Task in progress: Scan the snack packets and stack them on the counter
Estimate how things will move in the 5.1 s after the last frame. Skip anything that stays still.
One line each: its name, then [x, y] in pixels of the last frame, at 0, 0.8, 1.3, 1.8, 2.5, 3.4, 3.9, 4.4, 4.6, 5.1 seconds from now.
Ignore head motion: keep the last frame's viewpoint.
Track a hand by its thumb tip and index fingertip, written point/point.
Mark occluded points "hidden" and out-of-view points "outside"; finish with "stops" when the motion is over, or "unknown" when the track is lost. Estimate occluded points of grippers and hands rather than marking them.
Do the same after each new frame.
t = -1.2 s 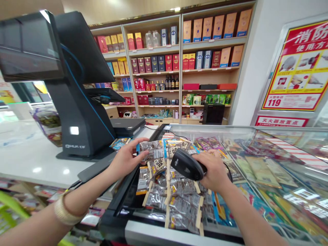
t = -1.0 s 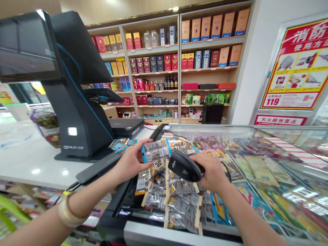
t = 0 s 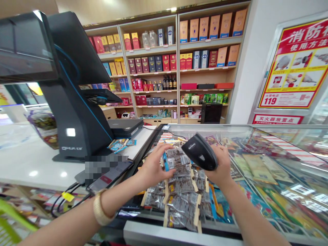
black handheld barcode scanner: [200, 152] [198, 154] [198, 155] [191, 159] [181, 169] [197, 152] [198, 155] [197, 157] [195, 157] [190, 159]
blue-edged snack packet: [176, 160] [188, 174] stops
blue-edged snack packet: [117, 145] [122, 146] [114, 139] [145, 141] [164, 148] [179, 160] [178, 163] stops
beige-edged snack packet: hidden hidden [119, 142] [119, 142] [119, 142] [119, 142] [123, 142] [124, 142] [121, 135] [146, 137]
left hand: [170, 168]/[171, 148] [128, 149]/[125, 142] [114, 143]/[116, 146] [144, 146]/[145, 145] [166, 159]/[165, 155] [171, 161]/[168, 150] [122, 147]/[122, 138] [128, 143]/[126, 141] [123, 137]/[121, 139] [146, 142]/[143, 141]
right hand: [201, 161]/[199, 154] [202, 160]/[199, 154] [201, 160]/[199, 156] [195, 165]/[192, 157] [190, 172]/[183, 164] [202, 160]/[199, 153] [202, 162]/[198, 155] [201, 162]/[197, 156] [199, 162]/[196, 157] [196, 164]/[192, 158]

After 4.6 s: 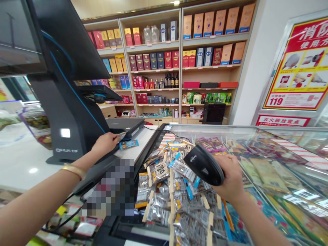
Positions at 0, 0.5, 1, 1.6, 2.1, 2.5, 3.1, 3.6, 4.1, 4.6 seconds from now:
black handheld barcode scanner: [204, 165] [199, 166] [199, 163] [210, 156] [210, 158] [208, 159] [198, 171] [181, 182] [228, 200] [205, 231]
beige-edged snack packet: [121, 136] [149, 141] [160, 149] [190, 162] [190, 162] [190, 162] hidden hidden hidden hidden
blue-edged snack packet: [129, 144] [129, 144] [129, 144] [129, 144] [132, 143] [134, 134] [149, 149] [149, 170] [147, 195] [134, 224]
left hand: [122, 138]/[121, 140] [149, 146]/[146, 144] [158, 155]/[155, 150] [167, 157]/[165, 150] [128, 149]/[129, 146] [129, 139]/[129, 139] [155, 154]/[152, 148] [168, 175]/[166, 169] [156, 185]/[144, 164] [169, 214]/[157, 184]
right hand: [209, 171]/[206, 164] [206, 173]/[201, 165] [208, 171]/[203, 164] [212, 166]/[212, 160] [214, 167]/[212, 162] [212, 167]/[210, 161] [203, 175]/[199, 167] [195, 192]/[186, 181] [234, 206]/[230, 191] [218, 235]/[206, 212]

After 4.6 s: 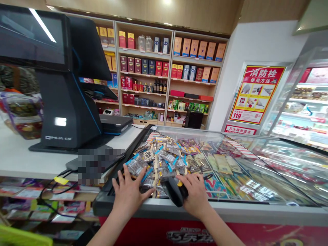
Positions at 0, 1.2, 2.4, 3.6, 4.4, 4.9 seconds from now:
black handheld barcode scanner: [175, 190] [202, 172] [203, 176] stops
beige-edged clear snack packet: hidden hidden hidden outside [166, 163] [171, 170]
left hand: [151, 187]/[144, 168] [145, 190]/[142, 171] [152, 193]/[147, 172] [152, 193]/[145, 168] [156, 186]/[154, 157] [162, 190]/[166, 167]
right hand: [183, 192]/[177, 178] [211, 182]/[206, 169] outside/[145, 228] outside [158, 175]/[165, 147] [163, 184]/[169, 148]

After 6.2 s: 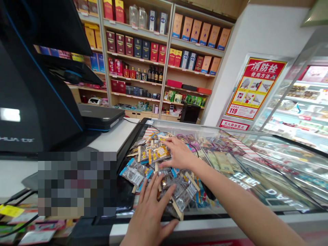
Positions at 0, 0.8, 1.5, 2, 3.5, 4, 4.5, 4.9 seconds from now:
black handheld barcode scanner: [215, 186] [215, 186] [215, 186] [212, 183] outside outside outside outside
beige-edged clear snack packet: [183, 194] [183, 194] [183, 194] [183, 194] [148, 209] [136, 201] [150, 205] [151, 209]
left hand: [167, 214]/[175, 186] [161, 198]/[162, 174] [171, 201]/[169, 179] [176, 200]/[175, 181] [141, 219]/[138, 193] [139, 205]/[130, 189] [151, 212]/[149, 199] [152, 214]/[152, 202]
right hand: [159, 168]/[160, 142] [165, 208]/[163, 209] [224, 197]/[221, 177] [218, 191]/[213, 176] outside outside outside/[186, 244] outside/[183, 240]

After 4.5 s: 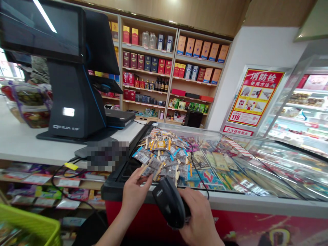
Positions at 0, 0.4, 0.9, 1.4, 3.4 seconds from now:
black handheld barcode scanner: [171, 202] [169, 197] [186, 205] [186, 207] [189, 196]
beige-edged clear snack packet: [153, 167] [153, 169] [99, 141] [95, 140] hidden
orange-edged snack packet: [161, 144] [161, 144] [161, 144] [161, 144] [99, 138]
left hand: [153, 175]/[153, 170] [154, 176]/[154, 171] [99, 139]/[90, 135] [154, 154]/[159, 144] [102, 140]/[96, 135]
right hand: [180, 213]/[175, 194] [179, 208]/[174, 193] [190, 208]/[190, 195] [189, 210]/[189, 195] [193, 200]/[191, 189]

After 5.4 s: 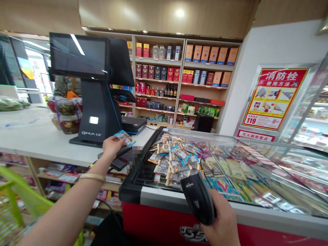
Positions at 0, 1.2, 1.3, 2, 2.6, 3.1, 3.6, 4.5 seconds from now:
black handheld barcode scanner: [198, 198] [192, 202] [192, 201] [189, 196] [194, 199] [195, 200] [195, 202] [189, 197]
beige-edged snack packet: [155, 158] [155, 154] [152, 148] [162, 169] [129, 135] [127, 139] [135, 143] [135, 143]
orange-edged clear snack packet: hidden hidden hidden hidden hidden hidden [157, 158] [161, 172]
left hand: [123, 138]/[120, 140] [153, 151]/[152, 150] [148, 150]/[152, 151] [160, 169]/[153, 177] [129, 140]/[129, 138] [134, 146]/[134, 142] [159, 159]/[150, 159] [151, 166]/[151, 168]
right hand: [204, 207]/[201, 194] [200, 208]/[195, 194] [200, 208]/[195, 193] [200, 209]/[194, 192] [201, 209]/[199, 192] [200, 208]/[199, 193] [199, 211]/[198, 195] [202, 210]/[194, 191]

